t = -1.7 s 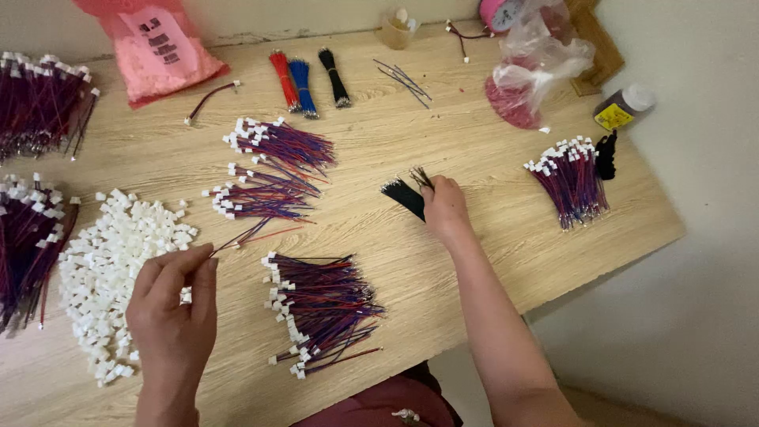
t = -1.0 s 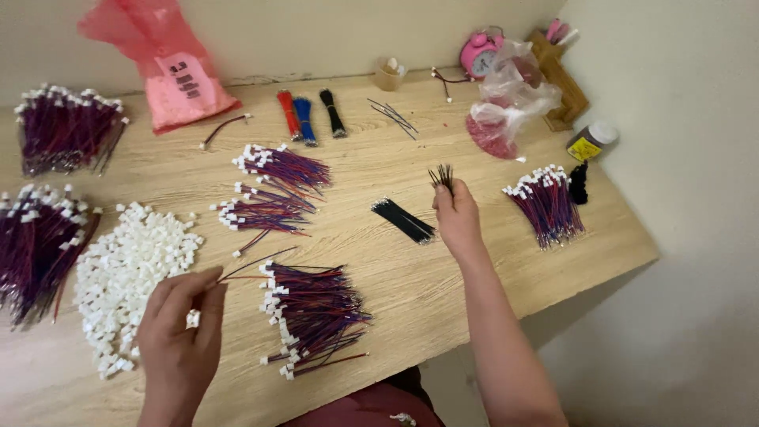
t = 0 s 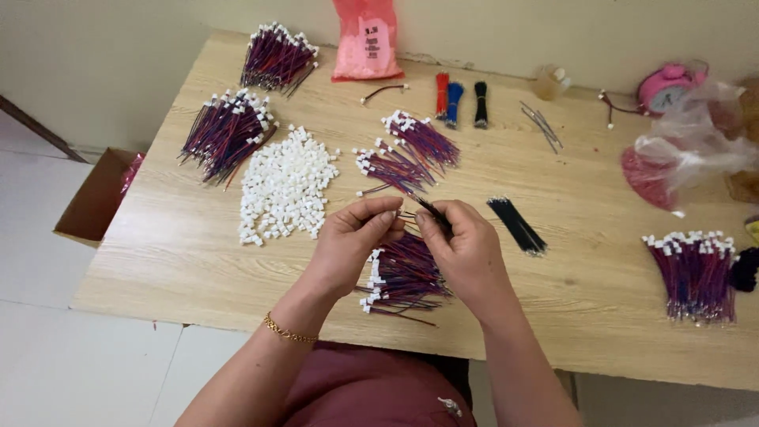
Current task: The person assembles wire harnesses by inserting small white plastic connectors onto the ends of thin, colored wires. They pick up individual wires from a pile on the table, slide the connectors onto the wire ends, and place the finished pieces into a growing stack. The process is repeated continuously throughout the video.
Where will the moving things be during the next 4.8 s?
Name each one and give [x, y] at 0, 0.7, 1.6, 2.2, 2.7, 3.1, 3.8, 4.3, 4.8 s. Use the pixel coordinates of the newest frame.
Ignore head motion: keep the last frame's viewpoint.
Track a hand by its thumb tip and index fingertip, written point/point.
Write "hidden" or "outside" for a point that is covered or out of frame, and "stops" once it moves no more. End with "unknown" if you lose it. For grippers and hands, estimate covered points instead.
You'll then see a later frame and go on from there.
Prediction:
small bunch of black wires: [436, 216] [437, 219] [493, 200] [460, 208] [455, 209] [446, 219] [442, 215] [434, 214] [430, 215]
red and blue wires with white connector: [376, 189] [376, 189] [376, 189] [376, 181] [400, 185] [423, 218] [416, 215] stops
left hand: [387, 215]/[396, 203] [397, 221]/[405, 209] [384, 206]/[390, 199] [358, 185]/[359, 183] [390, 174]/[396, 169] [414, 210]/[417, 204] [403, 204]/[409, 202] stops
right hand: [421, 214]/[420, 215] [422, 222]/[426, 222] [481, 203]/[470, 204] [448, 209]/[446, 205] [441, 210]/[440, 211] [434, 218]/[438, 215] [427, 217]/[428, 214] [423, 214]/[428, 214] [420, 217]/[426, 214]

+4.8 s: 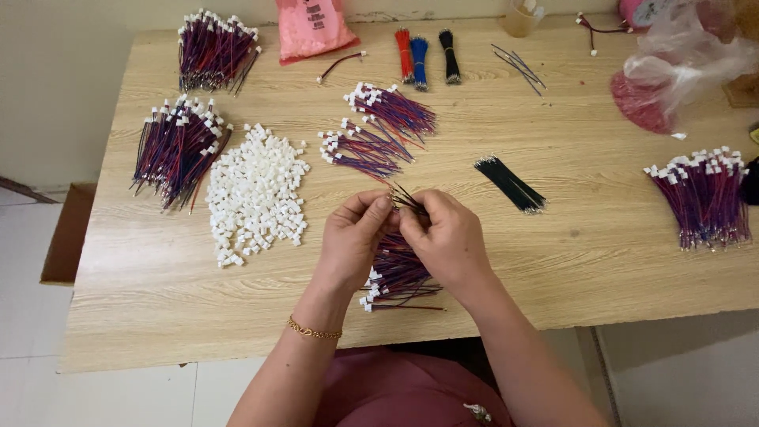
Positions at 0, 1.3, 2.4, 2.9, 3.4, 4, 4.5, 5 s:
small bunch of black wires: [414, 205] [442, 185] [425, 212] [436, 208] [427, 207] [457, 185] [459, 171] [436, 186]
red and blue wires with white connector: hidden [354, 164] [401, 215] [405, 212] [402, 212] [394, 206] hidden hidden
left hand: [384, 199]/[389, 195] [331, 163]/[335, 162] [386, 211]/[390, 204] [384, 205]/[391, 197] [386, 208]/[395, 201] [374, 198]/[376, 188] [328, 162]/[331, 158] [325, 150]/[324, 143]
right hand: [402, 210]/[409, 205] [434, 189]/[432, 189] [414, 213]/[412, 212] [416, 211]/[418, 209] [412, 210]/[415, 209] [439, 177]/[432, 184] [456, 175]/[452, 178] [428, 190]/[425, 187]

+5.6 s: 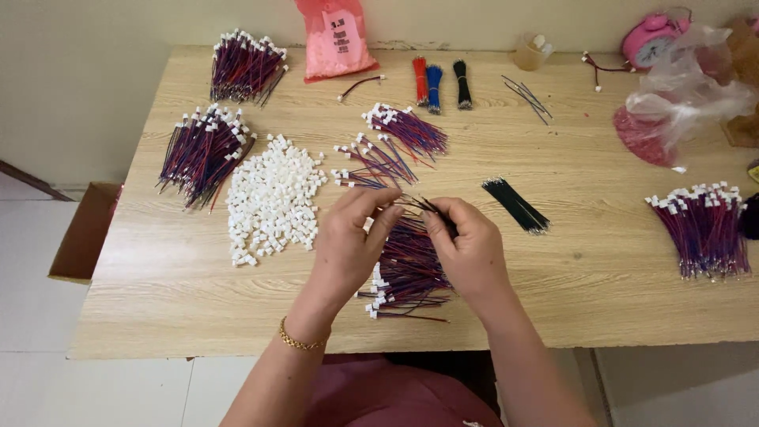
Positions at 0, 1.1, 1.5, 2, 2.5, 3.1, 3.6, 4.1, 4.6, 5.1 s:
small bunch of black wires: [436, 213] [430, 222] [424, 222] [422, 213] [438, 194] [425, 214] [416, 221] [423, 218] [427, 216] [416, 218]
red and blue wires with white connector: [409, 204] [406, 219] [404, 221] [409, 221] hidden hidden hidden hidden hidden hidden
red and blue wires with white connector: hidden [359, 203] [359, 203] [359, 204] [359, 204] [375, 192] [402, 216] [407, 213] [406, 211] [397, 218]
left hand: [399, 206]/[402, 194] [392, 221]/[400, 210] [394, 222]/[400, 214] [390, 215]/[392, 200] [335, 219]/[335, 218] [348, 192]/[353, 185] [397, 223]/[395, 217] [397, 218]/[400, 215] [394, 219]/[397, 210] [384, 221]/[391, 211]
right hand: [429, 210]/[425, 207] [415, 224]/[417, 221] [412, 225]/[416, 220] [412, 215]/[415, 214] [431, 199]/[425, 208] [416, 213]/[412, 217] [407, 221]/[403, 223] [410, 217]/[407, 224] [410, 215]/[410, 216] [404, 219]/[410, 216]

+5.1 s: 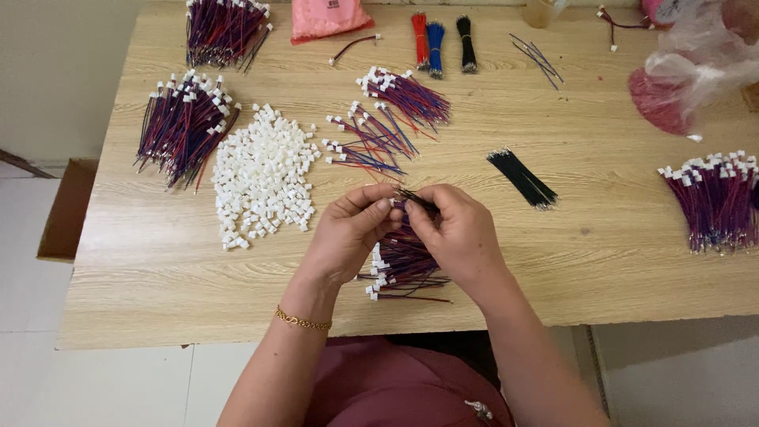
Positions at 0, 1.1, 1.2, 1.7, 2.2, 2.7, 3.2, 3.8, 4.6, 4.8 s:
small bunch of black wires: [421, 202] [421, 198] [421, 187] [455, 163] [437, 175] [437, 180] [435, 197] [440, 199] [439, 194] [434, 195]
red and blue wires with white connector: hidden hidden hidden [374, 165] [374, 163] [375, 154] [413, 189] stops
left hand: [386, 203]/[393, 192] [398, 203]/[401, 195] [401, 198]/[406, 189] [350, 154]/[350, 150] [352, 155]/[349, 154] [354, 144]/[351, 136] [401, 188]/[404, 178] [391, 192]/[398, 178] [396, 195]/[401, 185] [397, 194]/[404, 186]
right hand: [409, 203]/[415, 199] [410, 198]/[414, 197] [415, 187]/[417, 192] [453, 172]/[449, 179] [435, 182]/[433, 186] [436, 188]/[433, 189] [426, 194]/[428, 193] stops

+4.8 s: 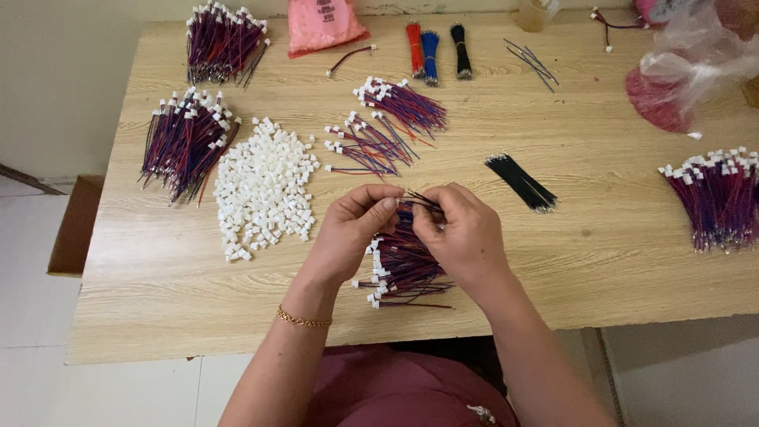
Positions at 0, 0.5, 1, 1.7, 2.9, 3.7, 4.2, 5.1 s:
small bunch of black wires: [428, 203] [424, 202] [436, 188] [425, 186] [439, 201] [437, 198] [430, 197] [427, 186]
red and blue wires with white connector: [356, 171] [356, 171] [356, 171] [360, 163] [424, 201] [411, 197] [409, 196] [413, 191]
left hand: [392, 203]/[399, 194] [394, 204]/[400, 195] [352, 181]/[356, 172] [333, 164]/[341, 152] [406, 194]/[412, 188] [395, 197]/[400, 183] stops
right hand: [417, 204]/[424, 202] [410, 204]/[417, 201] [427, 190]/[422, 194] [422, 190]/[419, 192] [417, 205]/[420, 200] [419, 201]/[422, 198] [420, 196]/[423, 192] [421, 191]/[425, 192]

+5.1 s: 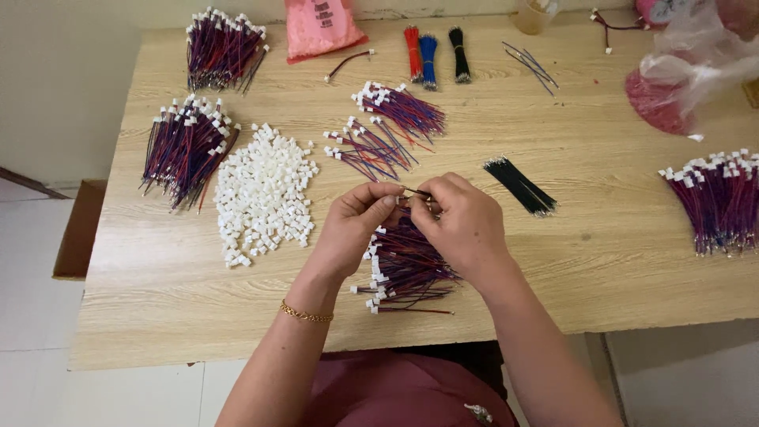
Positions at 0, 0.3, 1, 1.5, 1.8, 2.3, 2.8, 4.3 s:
small bunch of black wires: [422, 193] [423, 193] [461, 149] [415, 141] [406, 136] [428, 143] [433, 142] [416, 159]
red and blue wires with white connector: hidden hidden hidden [359, 158] [364, 136] [398, 138] [401, 146] [399, 163]
left hand: [392, 199]/[398, 189] [395, 200]/[403, 191] [358, 180]/[361, 172] [341, 146]/[343, 140] [349, 122]/[357, 113] [386, 139]/[392, 131] [385, 146]/[393, 139] [390, 166]/[395, 154]
right hand: [416, 198]/[420, 199] [410, 198]/[416, 199] [460, 154]/[453, 154] [416, 150]/[413, 143] [405, 143]/[403, 136] [406, 142]/[404, 140] [415, 140]/[410, 139] [398, 161]/[402, 165]

